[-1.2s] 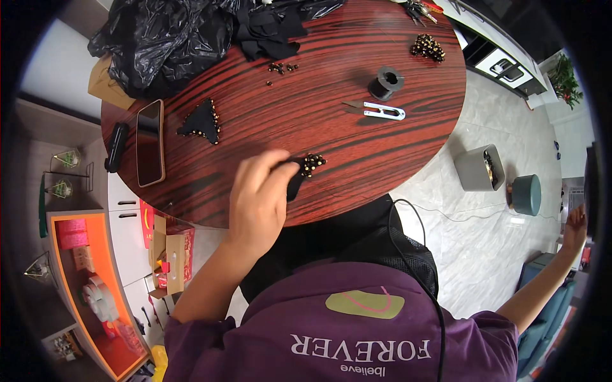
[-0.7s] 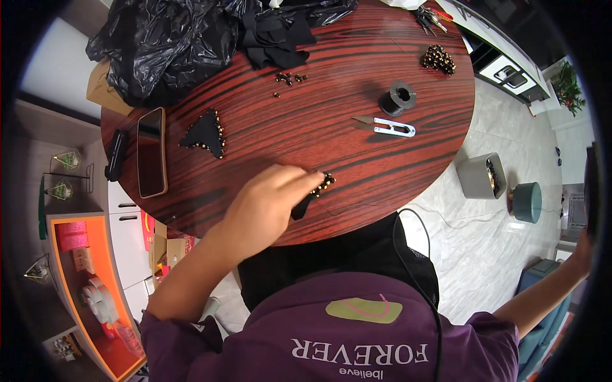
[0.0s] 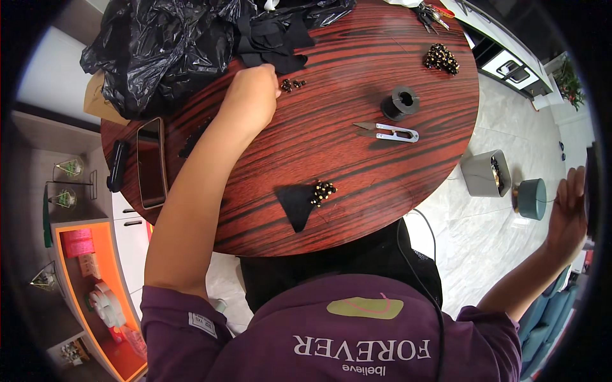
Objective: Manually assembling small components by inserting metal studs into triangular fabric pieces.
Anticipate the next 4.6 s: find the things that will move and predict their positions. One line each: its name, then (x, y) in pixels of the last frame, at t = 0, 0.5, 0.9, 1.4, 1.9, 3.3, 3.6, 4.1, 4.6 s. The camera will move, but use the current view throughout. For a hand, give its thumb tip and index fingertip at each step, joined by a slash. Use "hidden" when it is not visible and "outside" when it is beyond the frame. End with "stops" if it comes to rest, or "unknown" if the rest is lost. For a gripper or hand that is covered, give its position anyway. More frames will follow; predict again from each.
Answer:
small black and gold beads: (260, 139) (244, 169) (281, 245) (289, 292) (307, 301) (290, 298) (294, 303) (296, 299) (300, 303)
thin sewing needle: hidden hidden (282, 246) (307, 320) (329, 326) (310, 323) (310, 320) (309, 318) (333, 313)
left hand: (269, 97)/(270, 92) (245, 168)/(250, 162) (268, 255)/(280, 235) (273, 308)/(278, 298) (294, 318)/(305, 305) (289, 320)/(307, 261) (282, 321)/(304, 259) (287, 319)/(312, 261) (282, 316)/(315, 262)
right hand: (588, 177)/(585, 154) (430, 231)/(417, 205) (304, 272)/(282, 255) (328, 332)/(312, 324) (347, 331)/(334, 329) (333, 331)/(325, 328) (332, 328)/(324, 327) (331, 327)/(325, 325) (332, 322)/(332, 318)

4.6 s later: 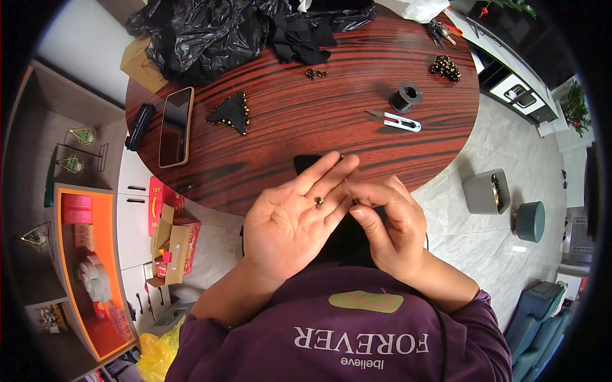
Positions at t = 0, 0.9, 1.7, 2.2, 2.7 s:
thin sewing needle: (352, 196) (331, 204) (329, 198) (332, 197) hidden
left hand: (305, 195)/(337, 152) (303, 181)/(331, 152) (311, 191)/(332, 154) unknown
right hand: (350, 210)/(352, 198) (350, 216)/(343, 208) (349, 213)/(342, 203) (351, 213)/(345, 203) unknown

